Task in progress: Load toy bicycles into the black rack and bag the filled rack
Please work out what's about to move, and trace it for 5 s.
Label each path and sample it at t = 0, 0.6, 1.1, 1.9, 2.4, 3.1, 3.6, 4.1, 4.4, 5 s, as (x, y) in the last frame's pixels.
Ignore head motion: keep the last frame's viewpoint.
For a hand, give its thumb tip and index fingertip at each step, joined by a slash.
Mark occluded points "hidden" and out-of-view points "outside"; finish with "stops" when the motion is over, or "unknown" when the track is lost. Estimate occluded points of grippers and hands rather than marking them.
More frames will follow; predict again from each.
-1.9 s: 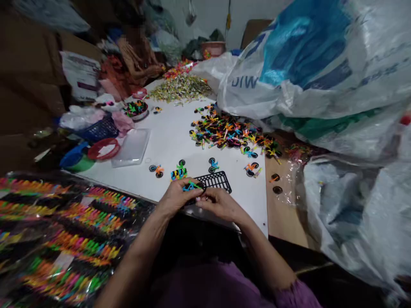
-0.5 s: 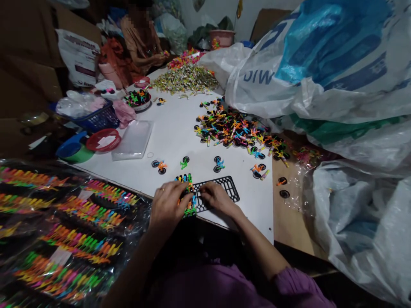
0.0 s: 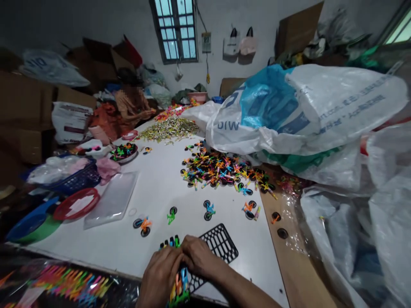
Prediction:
black plastic rack: (202, 258) (192, 256) (194, 263) (196, 265) (194, 255) (194, 255) (194, 255) (200, 251) (198, 256) (196, 260)
green toy bicycle: hidden hidden hidden (199, 209) (184, 222) (194, 234) (183, 236) (181, 231) (178, 232) (178, 232)
orange toy bicycle: hidden hidden hidden hidden hidden hidden hidden hidden (205, 179) (197, 203)
left hand: (179, 261)/(185, 257) (171, 260)/(179, 254) (173, 261)/(180, 259) (176, 255)/(176, 258) (176, 229)/(169, 221) (180, 244)/(171, 228) (179, 240)/(183, 237) (184, 240)/(186, 240) (185, 243)/(186, 244) (184, 247)/(186, 248)
right hand: (184, 261)/(183, 259) (195, 194)/(198, 194) (191, 187)/(187, 186) (198, 200)/(197, 201) (199, 223)/(198, 219) (196, 246)/(198, 244) (186, 243)/(185, 241) (187, 245)/(184, 242) (206, 188)/(203, 186) (198, 213)/(201, 207)

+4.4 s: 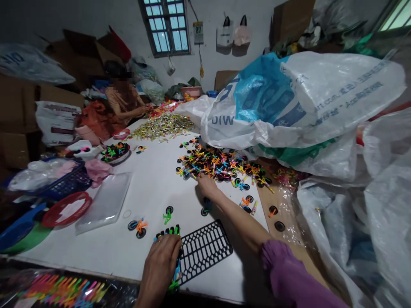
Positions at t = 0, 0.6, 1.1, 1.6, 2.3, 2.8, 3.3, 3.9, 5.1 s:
black plastic rack: (195, 254) (192, 258) (184, 251) (188, 248) (189, 247) (193, 248) (191, 245) (191, 254) (189, 276)
orange toy bicycle: (201, 175) (193, 201) (195, 217) (195, 247) (180, 257) (178, 268) stops
blue toy bicycle: hidden hidden hidden hidden hidden hidden (181, 176) (189, 207) (186, 252)
left hand: (181, 242)/(182, 243) (180, 246)/(182, 247) (175, 231)/(176, 230) (175, 269)/(178, 259) (182, 273)/(186, 263) (178, 240)/(179, 236) (173, 248)/(179, 243) (178, 242)/(180, 240) (199, 256)/(197, 244)
right hand: (203, 185)/(199, 182) (195, 210)/(198, 204) (197, 230)/(197, 228) (190, 259)/(188, 257) (186, 266)/(184, 261) (219, 186)/(219, 184) (179, 178)/(178, 178) (193, 209)/(196, 206) (199, 273)/(200, 271)

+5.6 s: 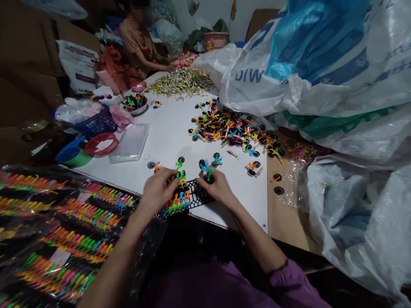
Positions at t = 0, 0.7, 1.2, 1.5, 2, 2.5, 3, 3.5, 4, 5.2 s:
black plastic rack: (193, 193) (198, 184) (198, 186) (187, 177) (193, 186) (191, 188) (191, 188) (189, 188) (190, 179) (198, 185)
blue toy bicycle: (207, 170) (188, 173) (182, 175) stops
blue toy bicycle: (195, 134) (195, 133) (195, 132) (197, 146) (200, 148) (202, 183) (192, 196) (187, 195) stops
yellow toy bicycle: hidden hidden (193, 152) (193, 152) (193, 152) (193, 152) (193, 152) (193, 152) (190, 150) (195, 179)
left hand: (180, 177)/(179, 172) (191, 181)/(192, 181) (188, 191)/(193, 188) (180, 178)/(182, 178) (186, 181)/(186, 182) (182, 177)/(182, 174) (194, 205)/(193, 198) (189, 204)/(194, 201) (184, 182)/(185, 176) (193, 184)/(192, 175)
right hand: (198, 180)/(201, 179) (193, 186)/(189, 183) (201, 137)/(198, 134) (204, 151)/(203, 152) (204, 155)/(207, 154) (195, 190)/(196, 190) (198, 204)/(193, 202) (194, 203)/(192, 201) (189, 155)/(187, 155) (199, 188)/(193, 184)

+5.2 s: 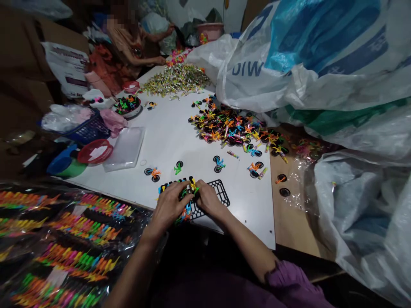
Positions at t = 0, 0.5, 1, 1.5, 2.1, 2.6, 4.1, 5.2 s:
black plastic rack: (196, 200) (194, 203) (191, 196) (190, 202) (185, 216) (188, 203) (186, 205) (190, 207)
yellow toy bicycle: (194, 186) (185, 187) stops
yellow toy bicycle: hidden hidden (199, 138) (202, 150) (200, 176) (205, 182) (188, 208) (187, 214)
left hand: (192, 193)/(190, 183) (189, 194)/(193, 193) (184, 193)/(190, 195) (186, 195)/(188, 196) (184, 203)/(185, 204) (185, 188)/(185, 188) (190, 218)/(195, 214) (177, 197)/(175, 196)
right hand: (200, 196)/(192, 191) (198, 183)/(194, 181) (205, 149)/(203, 150) (211, 149)/(207, 149) (207, 179)/(209, 180) (204, 187)/(206, 186) (192, 212)/(192, 212) (197, 183)/(194, 181)

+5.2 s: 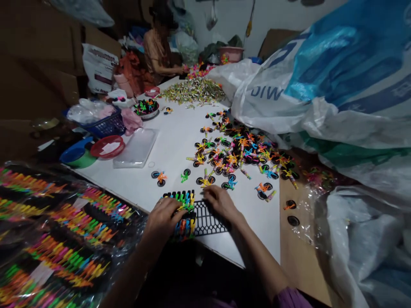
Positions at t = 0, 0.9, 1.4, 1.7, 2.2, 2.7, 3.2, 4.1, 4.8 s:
yellow toy bicycle: (205, 181) (212, 168) (202, 198) (201, 199) (200, 196) (192, 188) stops
orange toy bicycle: hidden hidden hidden hidden hidden (217, 168) (201, 190) (201, 219) (202, 219)
left hand: (185, 205)/(183, 203) (193, 201)/(192, 198) (196, 201)/(193, 196) (200, 203)/(202, 197) (201, 203)/(201, 204) (198, 197)/(196, 199) (214, 192)/(209, 185) (215, 231)/(206, 190) (206, 232)/(208, 201)
right hand: (205, 192)/(202, 189) (219, 170)/(216, 167) (205, 205)/(202, 201) (205, 206)/(199, 202) (205, 202)/(202, 199) (227, 173)/(224, 168) (214, 207)/(212, 196) (197, 267)/(196, 250) (195, 260)/(203, 254)

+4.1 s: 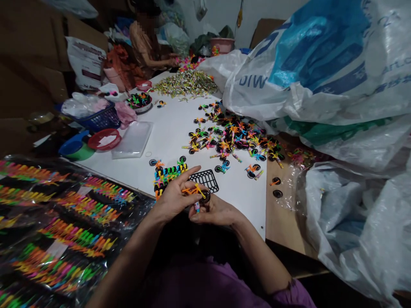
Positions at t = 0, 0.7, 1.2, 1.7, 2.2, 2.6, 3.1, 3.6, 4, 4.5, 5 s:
orange toy bicycle: (195, 191) (195, 193) (204, 187) (197, 193) (193, 194) stops
yellow toy bicycle: hidden hidden hidden hidden (190, 143) (190, 143) (190, 143) (190, 141) (194, 143) (204, 162) (206, 163)
left hand: (205, 195)/(198, 168) (198, 199)/(200, 178) (181, 192)/(182, 181) (195, 200)/(197, 193) (175, 186)/(173, 177) (170, 181)/(172, 178) (171, 181)/(173, 181) (143, 179)/(143, 176) (166, 178)/(166, 174) (186, 178)/(182, 182) (140, 178)/(138, 174)
right hand: (191, 221)/(190, 212) (189, 220)/(197, 217) (199, 192)/(199, 191) (199, 198)/(194, 197) (196, 196)/(194, 197) (173, 179)/(175, 179) (174, 179)/(176, 180) (187, 143)/(186, 142) (196, 146)/(195, 143) (193, 179)/(191, 174) (211, 166)/(212, 165)

